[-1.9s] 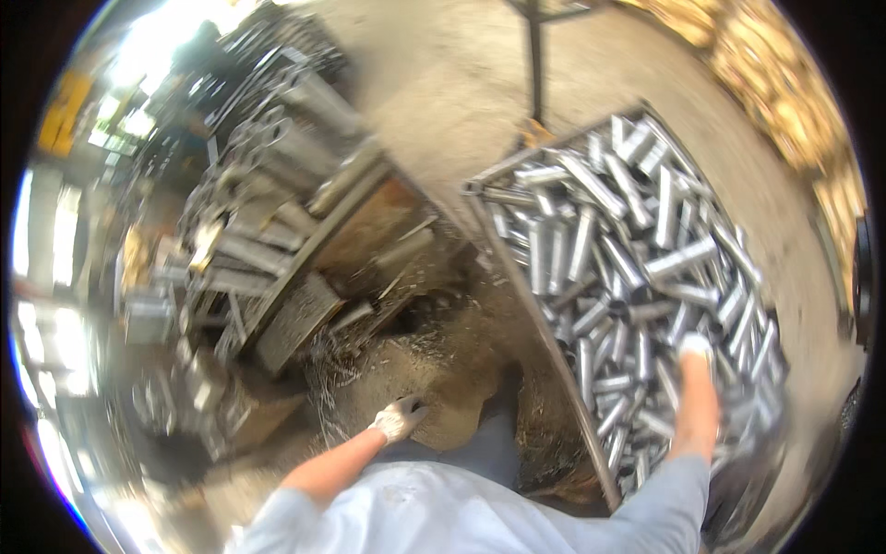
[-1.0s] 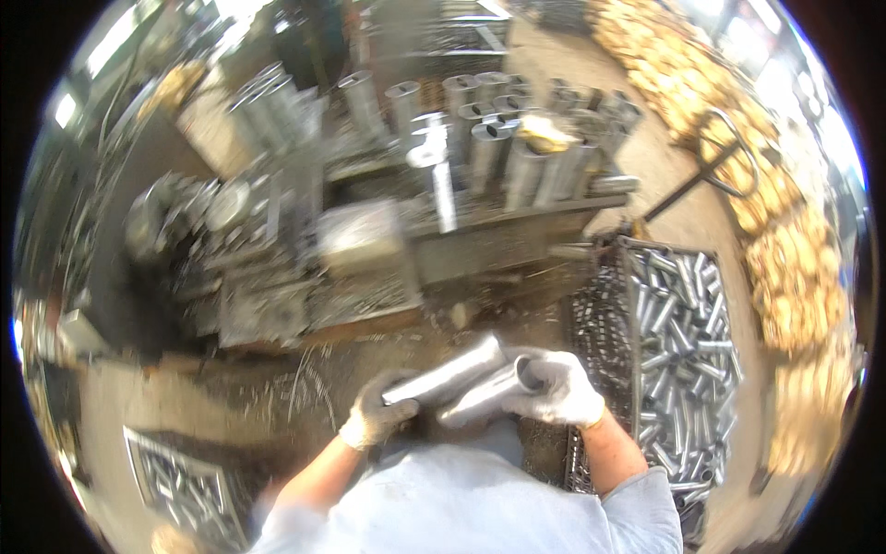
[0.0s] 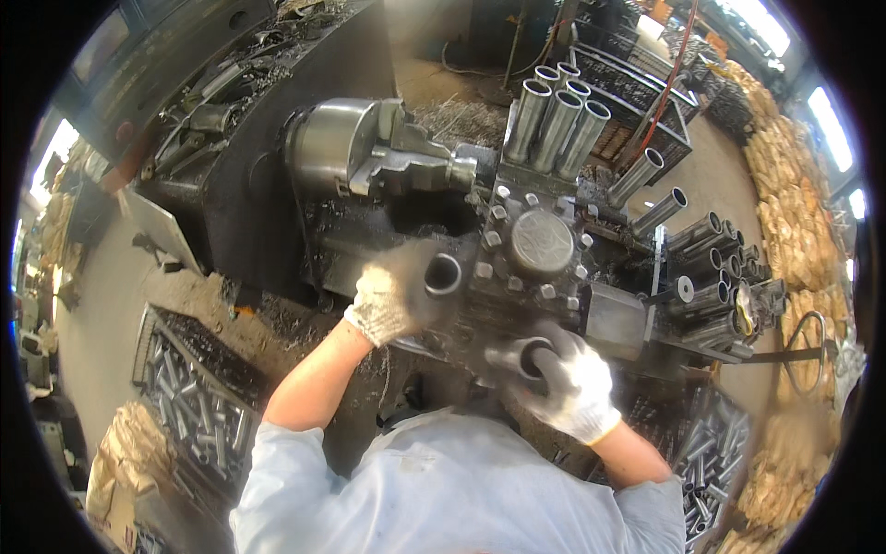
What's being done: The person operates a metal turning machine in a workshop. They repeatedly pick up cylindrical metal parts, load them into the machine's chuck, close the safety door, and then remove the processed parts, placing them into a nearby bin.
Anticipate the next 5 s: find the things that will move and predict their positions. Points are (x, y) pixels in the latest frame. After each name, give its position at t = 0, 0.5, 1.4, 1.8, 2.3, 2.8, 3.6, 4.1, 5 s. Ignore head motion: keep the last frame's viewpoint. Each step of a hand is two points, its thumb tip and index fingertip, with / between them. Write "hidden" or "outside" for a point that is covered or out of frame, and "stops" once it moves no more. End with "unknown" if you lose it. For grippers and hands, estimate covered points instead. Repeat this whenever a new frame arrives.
flared steel tube: (518, 357) (519, 355) (519, 355) (519, 355) (519, 355) (519, 355) (519, 355) (370, 355) (348, 287)
flared steel tube: (454, 172) (454, 172) (468, 164) (464, 174) (536, 126) (362, 315) (546, 404) (534, 352) (509, 357)
split steel sleeve half: hidden hidden hidden hidden (535, 142) (366, 331) (410, 356) (344, 363) (378, 327)
split steel sleeve half: hidden hidden hidden hidden (548, 121) (373, 322) (405, 328) (405, 328) (399, 299)
left hand: (453, 303)/(440, 250) (371, 133)/(361, 100) (366, 136)/(362, 101) (369, 135)/(363, 102) (385, 139)/(371, 100) (378, 333)/(389, 309) (444, 378)/(433, 319) (337, 313)/(363, 311) (405, 274)/(420, 253)
right hand: (522, 379)/(536, 353) (476, 219)/(466, 205) (477, 193)/(484, 174) (492, 196)/(497, 193) (553, 199)/(568, 114) (381, 369)/(409, 309) (503, 423)/(530, 366) (495, 380)/(509, 358) (378, 346)/(383, 277)

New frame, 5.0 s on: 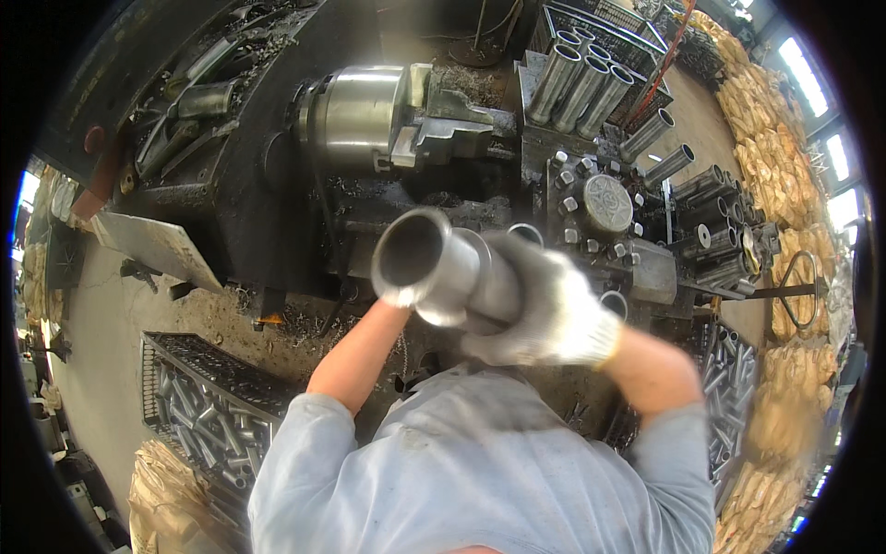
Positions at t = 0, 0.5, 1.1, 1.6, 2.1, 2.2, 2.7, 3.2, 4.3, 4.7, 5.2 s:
flared steel tube: (446, 270) (506, 137) (489, 132) (497, 134) (497, 134) (497, 134) (497, 134) hidden hidden hidden hidden
flared steel tube: (611, 306) (611, 306) (611, 306) (611, 306) (611, 306) (611, 306) (579, 305) (390, 490) outside stops
left hand: (463, 247)/(469, 222) (346, 342)/(348, 342) (244, 335)/(262, 339) (243, 324)/(240, 331) (152, 98)/(135, 74) (150, 95)/(130, 71) (432, 432)/(423, 424) (413, 532)/(405, 527) outside outside outside
right hand: (482, 328)/(472, 254) (529, 163)/(523, 140) (507, 162)/(511, 148) (645, 173)/(648, 146) (657, 325)/(664, 303) (650, 341)/(658, 319) (576, 327)/(588, 288) (407, 487)/(401, 469) outside outside outside

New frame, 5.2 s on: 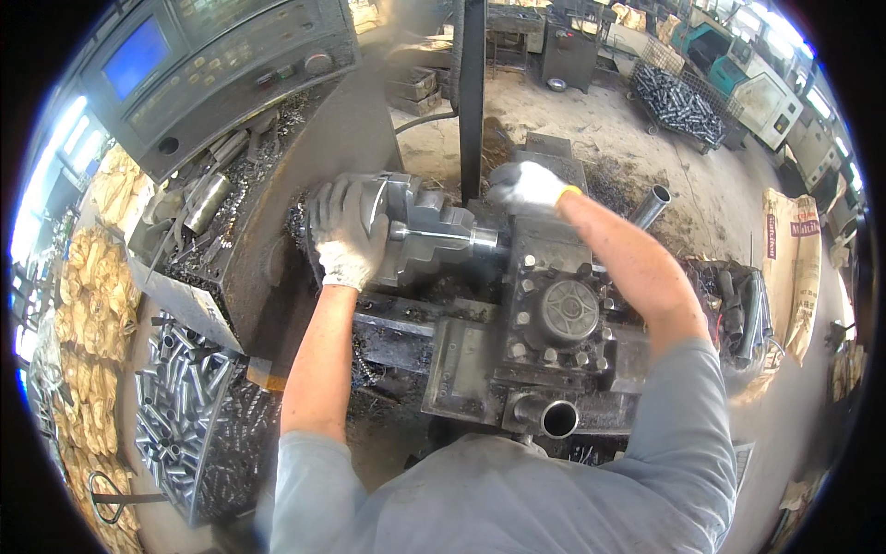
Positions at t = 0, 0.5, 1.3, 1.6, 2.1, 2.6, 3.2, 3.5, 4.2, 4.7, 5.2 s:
flared steel tube: (544, 415) (544, 415) (544, 415) (544, 415) (544, 415) (527, 421) (419, 367) (445, 333) (482, 236) (472, 240) (472, 240)
flared steel tube: (468, 238) (480, 239) (418, 369) (456, 387) (644, 509) hidden hidden hidden hidden hidden hidden
split steel sleeve half: hidden hidden (447, 376) (450, 391) (414, 408) (426, 434) (421, 374) (458, 380) hidden hidden hidden
split steel sleeve half: hidden hidden (458, 368) (462, 375) (469, 384) (469, 384) (437, 366) (481, 369) hidden hidden hidden
left hand: (379, 218)/(358, 182) (378, 219)/(359, 184) (450, 363)/(450, 327) (447, 375)/(459, 371) (421, 391)/(436, 391) (430, 396)/(453, 408) (397, 345)/(430, 339) (466, 360)/(468, 359) (281, 394)/(299, 391) (262, 388)/(274, 388) (288, 145)/(261, 105)
right hand: (505, 188)/(501, 170) (501, 261)/(504, 254) (455, 403)/(485, 348) (453, 429)/(464, 408) (608, 521)/(612, 529) (502, 426)/(519, 397) (424, 393)/(448, 372) (456, 413)/(471, 332) (508, 263)/(508, 240) (511, 229)/(507, 195) (470, 422)/(462, 401)

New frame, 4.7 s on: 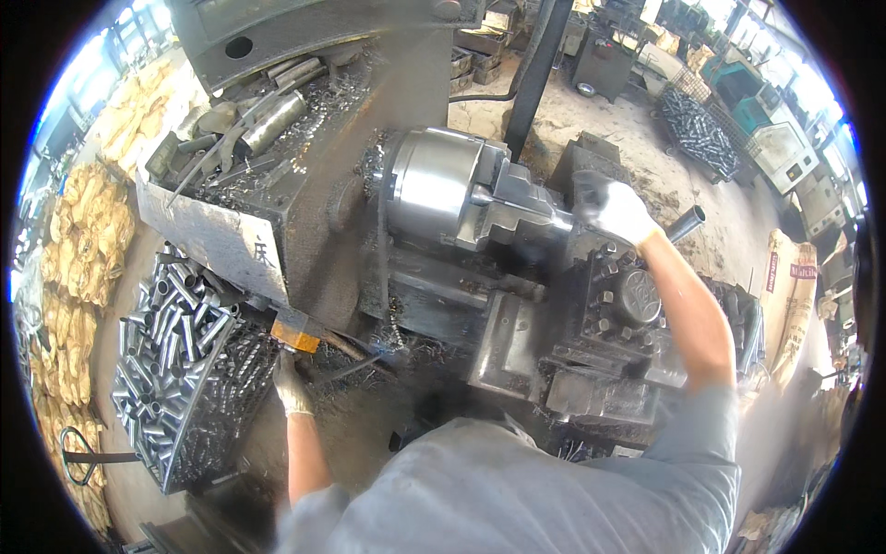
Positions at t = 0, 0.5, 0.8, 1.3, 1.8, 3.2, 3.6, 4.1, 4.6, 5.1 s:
left hand: (277, 348)/(289, 349) (393, 79)/(375, 29) (436, 145)/(422, 108) outside outside (471, 547)/(474, 542) outside/(491, 552) outside outside outside
right hand: (584, 216)/(580, 185) (531, 396)/(524, 375) (512, 414)/(506, 391) (390, 456)/(379, 446) outside outside outside outside unknown

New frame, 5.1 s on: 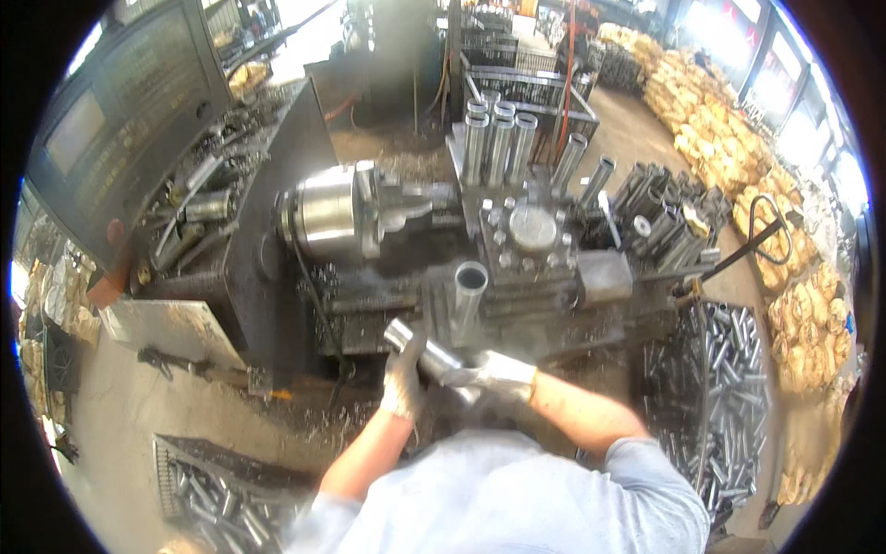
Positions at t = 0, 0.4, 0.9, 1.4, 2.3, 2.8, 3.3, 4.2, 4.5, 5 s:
flared steel tube: (468, 298) (468, 298) (456, 277) (379, 340) (457, 196) (452, 207) (435, 205) (435, 205) (435, 205) hidden
flared steel tube: (432, 360) (463, 367) (539, 323) (539, 323) (539, 323) (539, 323) (539, 323) (539, 323) (520, 351) outside
split steel sleeve half: (429, 368) (415, 376) (394, 366) (369, 354) (452, 209) (447, 218) hidden hidden hidden hidden
split steel sleeve half: (443, 357) (447, 331) (447, 331) (432, 312) (450, 180) (444, 191) hidden hidden hidden hidden
left hand: (419, 335)/(424, 330) (388, 346)/(417, 344) (465, 297)/(437, 266) (337, 316)/(381, 310) (410, 323)/(405, 310) (257, 421)/(275, 421) (250, 403)/(245, 403) (404, 453)/(396, 453) outside outside
right hand: (440, 386)/(443, 378) (466, 401)/(464, 375) (522, 375)/(530, 364) (437, 331)/(444, 327) (480, 204)/(471, 188) (472, 223)/(476, 209) (530, 179)/(529, 157) (559, 347)/(559, 313) (510, 353)/(515, 347) outside

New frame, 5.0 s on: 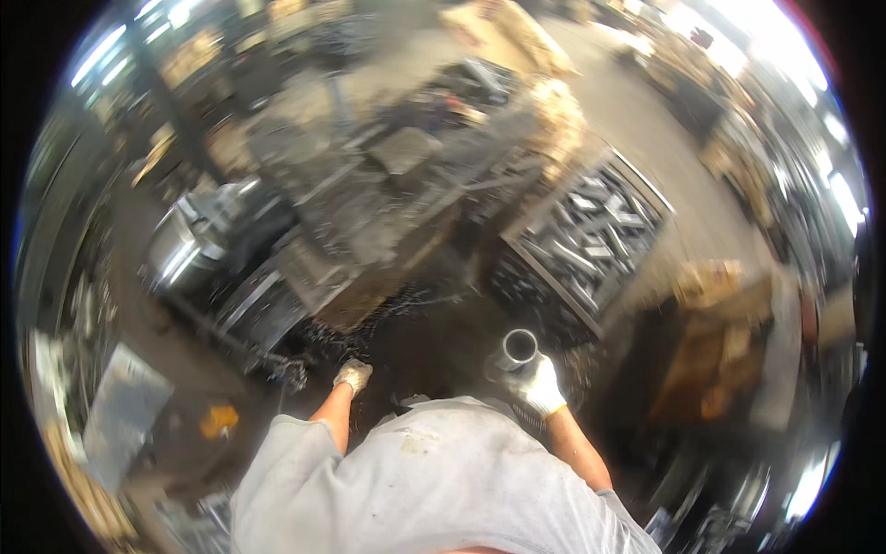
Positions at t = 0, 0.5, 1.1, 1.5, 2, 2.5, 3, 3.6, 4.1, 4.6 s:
flared steel tube: (514, 355) (369, 215) (368, 210) (368, 210) (368, 210) (368, 210) (368, 210) (368, 210) (368, 210) (308, 295)
flared steel tube: hidden (244, 187) (244, 187) (244, 187) (244, 187) (243, 189) (265, 59) (311, 258) (557, 181) hidden
split steel sleeve half: hidden hidden hidden hidden hidden hidden (296, 89) (321, 289) (306, 309) (308, 321)
split steel sleeve half: hidden hidden hidden hidden hidden hidden (307, 76) (334, 264) (328, 267) (305, 253)
left hand: (368, 366)/(365, 370) (271, 466)/(273, 482) (282, 415)/(281, 416) (344, 395)/(345, 396) (312, 389)/(318, 393) (341, 419)/(346, 419) (265, 362)/(263, 359) (307, 269)/(317, 269) (280, 287)/(306, 280) (281, 284)/(306, 281)
right hand: (492, 368)/(504, 360) (371, 246)/(375, 229) (277, 177)/(273, 171) (248, 161)/(246, 167) (283, 174)/(283, 171) (274, 195)/(276, 190) (285, 103)/(291, 68) (347, 311)/(359, 304) (547, 205)/(563, 201) (340, 285)/(317, 262)

